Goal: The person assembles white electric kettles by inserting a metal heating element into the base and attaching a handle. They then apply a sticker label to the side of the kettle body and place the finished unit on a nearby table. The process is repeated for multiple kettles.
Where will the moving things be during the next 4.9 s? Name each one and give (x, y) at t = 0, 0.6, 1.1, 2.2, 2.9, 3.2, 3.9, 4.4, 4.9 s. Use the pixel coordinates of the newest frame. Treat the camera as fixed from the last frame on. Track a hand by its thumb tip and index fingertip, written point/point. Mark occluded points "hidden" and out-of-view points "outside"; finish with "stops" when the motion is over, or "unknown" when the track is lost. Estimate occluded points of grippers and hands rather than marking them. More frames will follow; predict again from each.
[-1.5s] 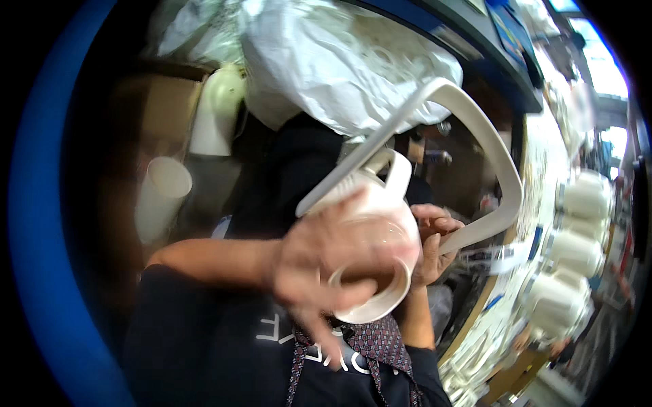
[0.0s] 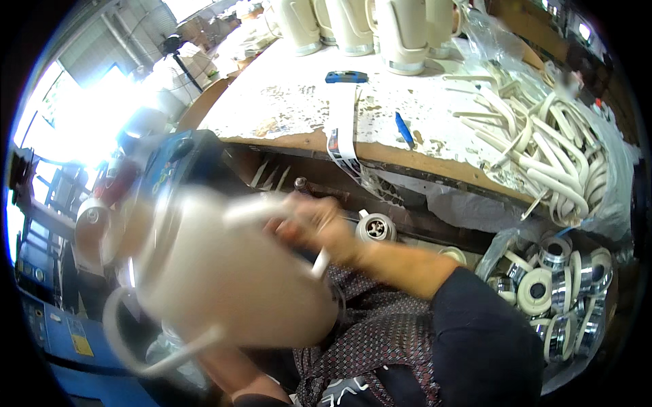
white kettle with metal base ring: (239, 277) (411, 31) (420, 26) stops
white kettle body shell: hidden hidden hidden outside (150, 340) (194, 302) (263, 289) (257, 298) (260, 296)
small oval sticker label: hidden hidden (344, 143) (292, 300) hidden hidden hidden (301, 331) (302, 331)
left hand: (181, 281)/(177, 267) (307, 293)/(309, 291) (312, 291)/(315, 287) (301, 401)/(282, 395) (215, 396)/outside (217, 371)/(177, 374) (288, 339)/(280, 316) (295, 343)/(292, 348) (296, 340)/(291, 348)
right hand: (285, 234)/(277, 234) (415, 26)/(423, 27) (342, 135)/(342, 124) (303, 290)/(301, 285) (198, 321)/(191, 242) (231, 290)/(212, 218) (305, 279)/(298, 277) (309, 322)/(308, 321) (311, 323)/(312, 320)

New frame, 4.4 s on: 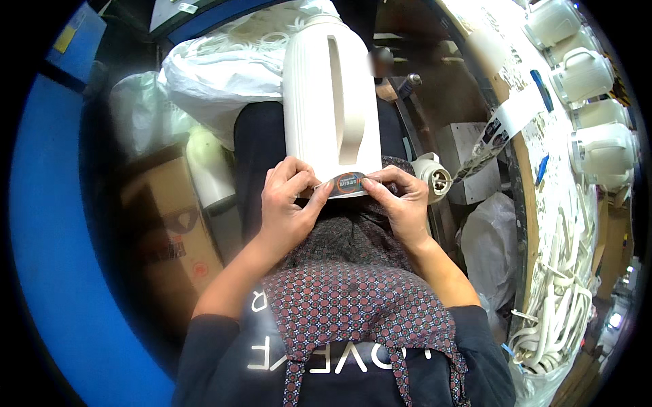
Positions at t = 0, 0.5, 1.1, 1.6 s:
white kettle body shell: (331, 107) (333, 107) (351, 96) (336, 94)
left hand: (327, 188)/(317, 190) (330, 186)/(318, 189) (335, 171)/(321, 169) (303, 161)/(287, 126)
right hand: (366, 185)/(366, 182) (365, 186)/(368, 185) (353, 182)/(369, 180) (318, 167)/(357, 112)

